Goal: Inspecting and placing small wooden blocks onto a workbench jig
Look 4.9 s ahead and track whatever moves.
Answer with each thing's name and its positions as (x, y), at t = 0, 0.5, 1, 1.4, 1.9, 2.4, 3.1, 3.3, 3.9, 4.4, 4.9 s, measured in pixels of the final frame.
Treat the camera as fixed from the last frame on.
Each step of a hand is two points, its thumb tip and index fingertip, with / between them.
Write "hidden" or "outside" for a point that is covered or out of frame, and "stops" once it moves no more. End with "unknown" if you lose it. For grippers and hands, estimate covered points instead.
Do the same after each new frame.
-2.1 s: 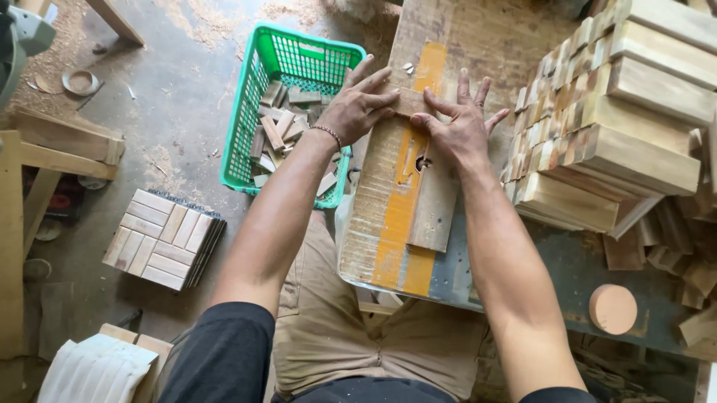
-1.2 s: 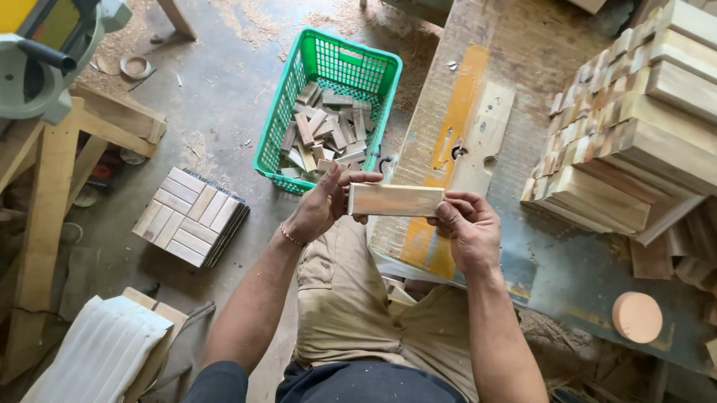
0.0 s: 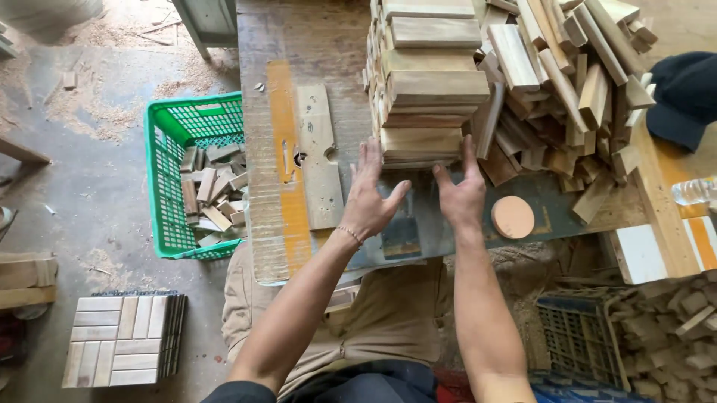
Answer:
small wooden block: (421, 142) (332, 213) (277, 211) (282, 205) (281, 169) (280, 139) (276, 131) (272, 157) (280, 227) (282, 166) (275, 120)
left hand: (408, 185)/(377, 136) (314, 235)/(274, 201) (245, 210)/(233, 226) (267, 210)/(257, 192) (268, 173)/(262, 157) (263, 143)/(260, 129) (254, 145)/(254, 120) (269, 178)/(259, 169) (260, 234)/(250, 214) (274, 170)/(264, 154) (274, 132)/(263, 110)
right hand: (433, 167)/(468, 136) (359, 225)/(372, 203) (278, 230)/(285, 201) (286, 214)/(292, 190) (286, 169)/(292, 152) (278, 140)/(285, 125) (275, 143)/(271, 111) (274, 202)/(276, 169) (291, 239)/(291, 217) (288, 166)/(288, 154) (281, 119)/(280, 107)

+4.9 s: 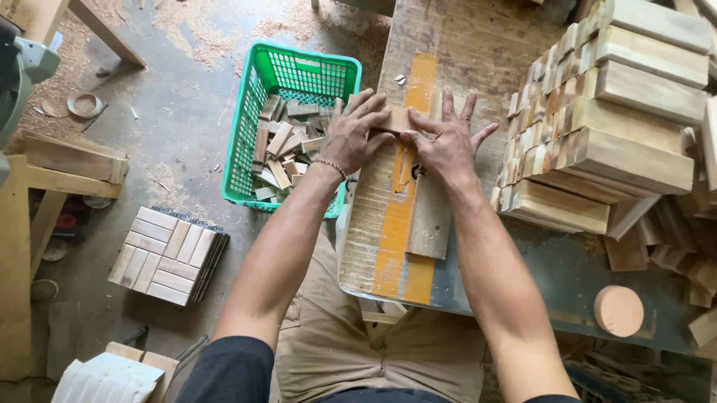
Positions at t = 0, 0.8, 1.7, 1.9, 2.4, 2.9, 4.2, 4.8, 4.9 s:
small wooden block: (390, 118) (355, 254) hidden hidden hidden hidden hidden hidden hidden
small wooden block: (560, 208) (560, 208) (560, 208) (560, 208) (570, 205) (476, 252) (399, 165) (409, 122) (410, 117)
left hand: (394, 137)/(392, 110) (289, 241)/(326, 228) (274, 218)/(257, 196) (342, 241)/(339, 219) (550, 240)/(544, 184) (472, 268)/(468, 240) (402, 177)/(403, 156) (405, 130)/(408, 116) (405, 125)/(409, 109)
right hand: (409, 129)/(411, 114) (401, 250)/(403, 225) (345, 202)/(347, 182) (458, 241)/(466, 226) (590, 241)/(631, 223) (505, 277)/(523, 261) (411, 176)/(417, 152) (413, 131)/(423, 112) (414, 125)/(424, 105)

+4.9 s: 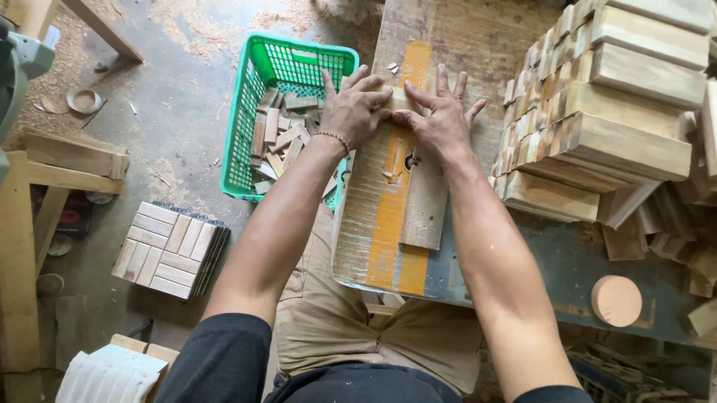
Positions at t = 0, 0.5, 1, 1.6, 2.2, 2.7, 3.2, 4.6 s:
small wooden block: (394, 101) (362, 172) (365, 195) (385, 153) (401, 101) (403, 84) (397, 164) (278, 119)
left hand: (388, 110)/(391, 94) (369, 175)/(331, 130) (373, 212)/(365, 174) (388, 167)/(390, 142) (397, 109)/(398, 88) (388, 102)/(391, 76) (366, 164)/(390, 178) (407, 213)/(394, 186)
right hand: (395, 110)/(407, 89) (371, 230)/(390, 185) (378, 231)/(392, 204) (399, 164)/(407, 152) (402, 109)/(413, 97) (408, 119)/(412, 95) (408, 186)/(420, 137) (560, 242)/(591, 229)

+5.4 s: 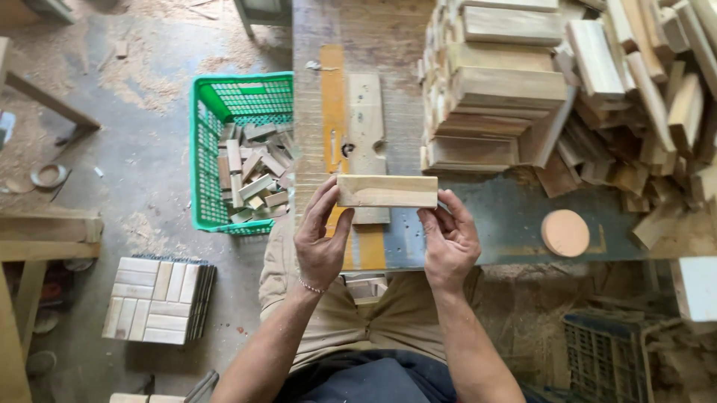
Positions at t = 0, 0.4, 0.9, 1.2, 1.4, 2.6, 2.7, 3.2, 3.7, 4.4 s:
small wooden block: (387, 191) (307, 209) (303, 203) (317, 177) (321, 157) (311, 116) (309, 128) (300, 219) (322, 197) (324, 149)
left hand: (354, 209)/(337, 186) (267, 220)/(247, 204) (289, 202)/(272, 173) (307, 179)/(303, 162) (307, 157)/(304, 142) (309, 122)/(300, 112) (307, 127)/(296, 125) (282, 230)/(257, 204) (312, 203)/(309, 185) (310, 155)/(310, 140)
right hand: (418, 214)/(449, 191) (334, 217)/(341, 199) (318, 211)/(322, 185) (323, 182)/(327, 160) (322, 164)/(326, 141) (321, 147)/(323, 120) (287, 194)/(310, 142) (317, 241)/(313, 217) (327, 204)/(326, 188) (322, 155)/(326, 138)

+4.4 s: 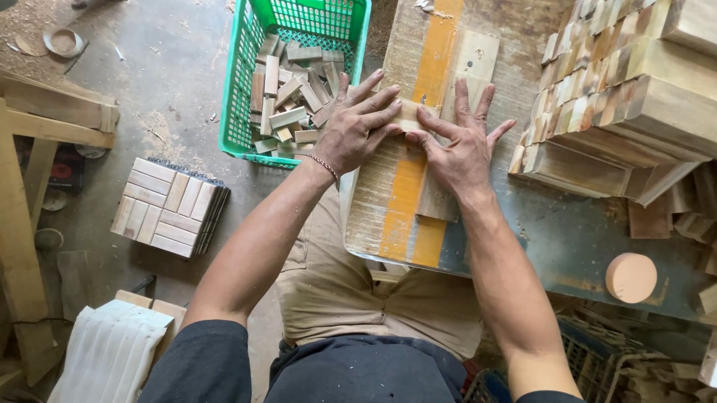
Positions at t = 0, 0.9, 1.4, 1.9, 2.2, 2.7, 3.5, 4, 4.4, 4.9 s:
small wooden block: (403, 114) (411, 71) (418, 86) (363, 215) (329, 236) (295, 220) (255, 245) (243, 144) hidden hidden
small wooden block: (578, 169) (578, 169) (578, 169) (578, 169) (578, 169) (578, 169) (578, 169) (578, 169) (578, 169) (543, 186)
left hand: (398, 127)/(402, 108) (407, 84)/(409, 64) (410, 75)/(395, 89) (312, 210)/(323, 189) (251, 233)/(288, 212) (276, 269)/(265, 233) (236, 277)/(224, 246) (246, 151)/(246, 144) (454, 228)/(462, 212) (557, 239)/(569, 201)
right hand: (412, 132)/(421, 110) (414, 82)/(427, 69) (429, 103)/(429, 75) (439, 198)/(430, 181) (379, 243)/(391, 195) (354, 177)/(350, 166) (281, 218)/(282, 186) (337, 248)/(336, 218) (607, 246)/(633, 233) (582, 243)/(650, 233)

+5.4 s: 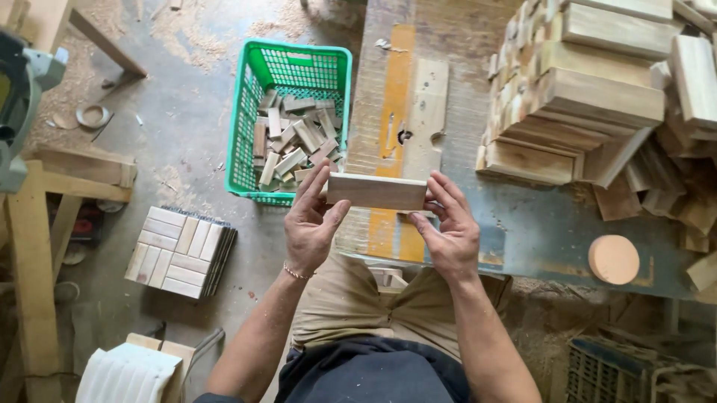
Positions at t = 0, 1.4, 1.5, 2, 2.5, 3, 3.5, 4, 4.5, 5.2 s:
small wooden block: (376, 191) (371, 119) (373, 106) (343, 143) (350, 192) (366, 159) (376, 121) (376, 95) (373, 91) (354, 217)
left hand: (352, 204)/(327, 167) (363, 120)/(368, 106) (366, 109)/(369, 97) (351, 137)/(335, 132) (328, 191)/(305, 157) (357, 161)/(358, 145) (362, 123)/(364, 111) (366, 101)/(367, 88) (367, 104)/(359, 82) (256, 199)/(313, 187)
right hand: (406, 214)/(431, 179) (367, 119)/(379, 103) (368, 109)/(379, 93) (339, 193)/(360, 148) (360, 207)/(366, 177) (375, 163)/(380, 145) (373, 126)/(385, 107) (371, 101)/(384, 83) (384, 116)/(377, 84) (402, 219)/(402, 194)

